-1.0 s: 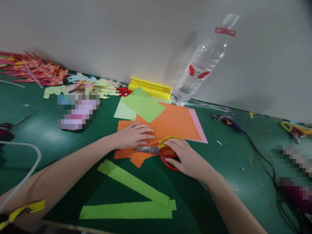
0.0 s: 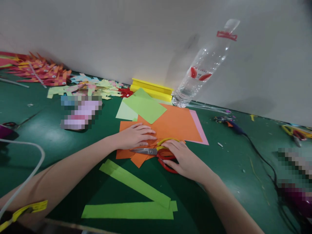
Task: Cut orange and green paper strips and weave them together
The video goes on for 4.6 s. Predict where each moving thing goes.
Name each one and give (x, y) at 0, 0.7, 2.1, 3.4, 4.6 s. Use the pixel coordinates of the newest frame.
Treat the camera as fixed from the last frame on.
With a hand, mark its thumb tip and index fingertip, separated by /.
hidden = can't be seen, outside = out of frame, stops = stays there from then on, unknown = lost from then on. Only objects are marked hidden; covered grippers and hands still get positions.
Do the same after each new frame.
scissors with red and yellow handles: (160, 152) (162, 155) (199, 134) stops
orange paper sheet with cut edge: (144, 147) (147, 146) (159, 147) (159, 144) (159, 140)
left hand: (149, 144)/(156, 139) (146, 136)/(154, 135) (148, 137)/(151, 138) (145, 132)/(148, 128) (144, 129)/(143, 129)
right hand: (165, 160)/(160, 147) (171, 161)/(166, 149) (180, 146)/(175, 145) (180, 145)/(177, 140) (175, 149)/(172, 137)

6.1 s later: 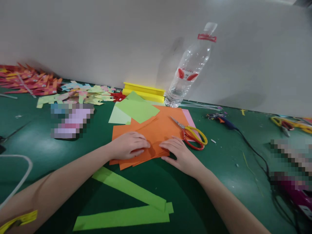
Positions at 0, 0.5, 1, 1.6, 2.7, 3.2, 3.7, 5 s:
orange paper strip: (155, 151) (154, 149) (155, 147) (155, 137) (144, 142) (137, 157) (140, 137) (128, 129)
orange paper sheet with cut edge: (152, 136) (152, 136) (151, 126) stops
left hand: (144, 151)/(151, 149) (144, 148)/(151, 145) (144, 152)/(150, 146) (134, 134)/(144, 127) (145, 151)/(149, 139) (143, 144)/(149, 139) (138, 132)/(141, 131) (142, 140)/(141, 128)
right hand: (162, 157)/(158, 147) (164, 154)/(160, 145) (165, 151)/(163, 151) (174, 143)/(174, 146) (149, 138)/(149, 135) (147, 146)/(144, 146) (143, 148)/(147, 137) (148, 139)/(149, 140)

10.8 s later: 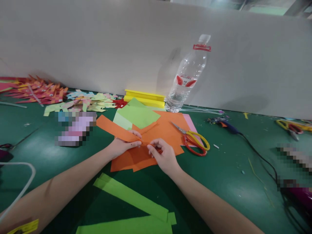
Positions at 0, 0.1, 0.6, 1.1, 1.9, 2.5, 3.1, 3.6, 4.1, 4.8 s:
orange paper strip: (126, 134) (127, 133) (132, 130) (137, 131) (126, 136) (122, 135) (123, 136) (124, 134) (131, 131) (139, 133)
left hand: (141, 143)/(140, 138) (141, 142)/(140, 138) (136, 133)/(134, 128) (128, 126)/(126, 124) (141, 143)/(141, 136) (143, 146)/(140, 146) (142, 146)/(140, 146) (142, 145)/(139, 146) (138, 137)/(135, 140) (136, 133)/(132, 134)
right hand: (149, 145)/(151, 148) (149, 145)/(151, 147) (152, 141)/(154, 144) (160, 136)/(161, 139) (152, 141)/(153, 145) (146, 147)/(146, 151) (147, 147)/(147, 150) (147, 148)/(147, 149) (149, 144)/(151, 146) (162, 140)/(164, 141)

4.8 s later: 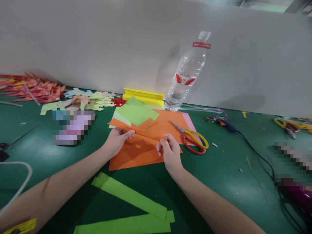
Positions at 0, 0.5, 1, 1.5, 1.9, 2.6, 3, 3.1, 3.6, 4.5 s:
orange paper strip: (137, 132) (141, 129) (136, 130) (138, 128) (138, 129) (162, 135) (171, 146) (172, 147) (170, 138) (172, 145)
left hand: (135, 132)/(131, 133) (133, 129)/(130, 131) (135, 132)/(134, 132) (128, 125)/(126, 130) (123, 121)/(119, 130) (138, 136)/(136, 139) (143, 150)/(144, 149) (143, 150)/(145, 150) (142, 147)/(144, 143) (141, 148)/(145, 142)
right hand: (161, 139)/(163, 140) (165, 137)/(168, 141) (161, 138)/(162, 141) (162, 138)/(163, 140) (163, 137)/(165, 142) (152, 140)/(150, 140) (145, 149)/(144, 146) (144, 149)/(144, 146) (148, 142)/(147, 147) (146, 146)/(147, 147)

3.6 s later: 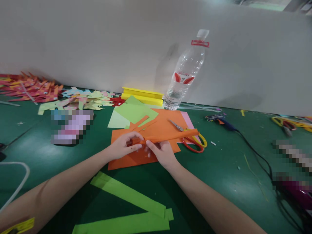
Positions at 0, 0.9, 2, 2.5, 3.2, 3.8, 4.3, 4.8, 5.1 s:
orange paper strip: (169, 136) (171, 143) (172, 141) (172, 141) (172, 141) (170, 136) (165, 133) stops
left hand: (141, 146)/(143, 142) (140, 147)/(144, 141) (142, 144)/(141, 145) (142, 145)/(141, 146) (142, 144)/(141, 146) (142, 143)/(141, 145) (139, 141)/(138, 140) (139, 141)/(137, 141) (139, 144)/(137, 143)
right hand: (147, 141)/(146, 145) (144, 145)/(146, 146) (146, 143)/(149, 149) (146, 143)/(150, 149) (146, 143)/(149, 149) (149, 139)/(148, 147) (158, 132)/(158, 142) (163, 131)/(162, 140) (162, 131)/(161, 140)

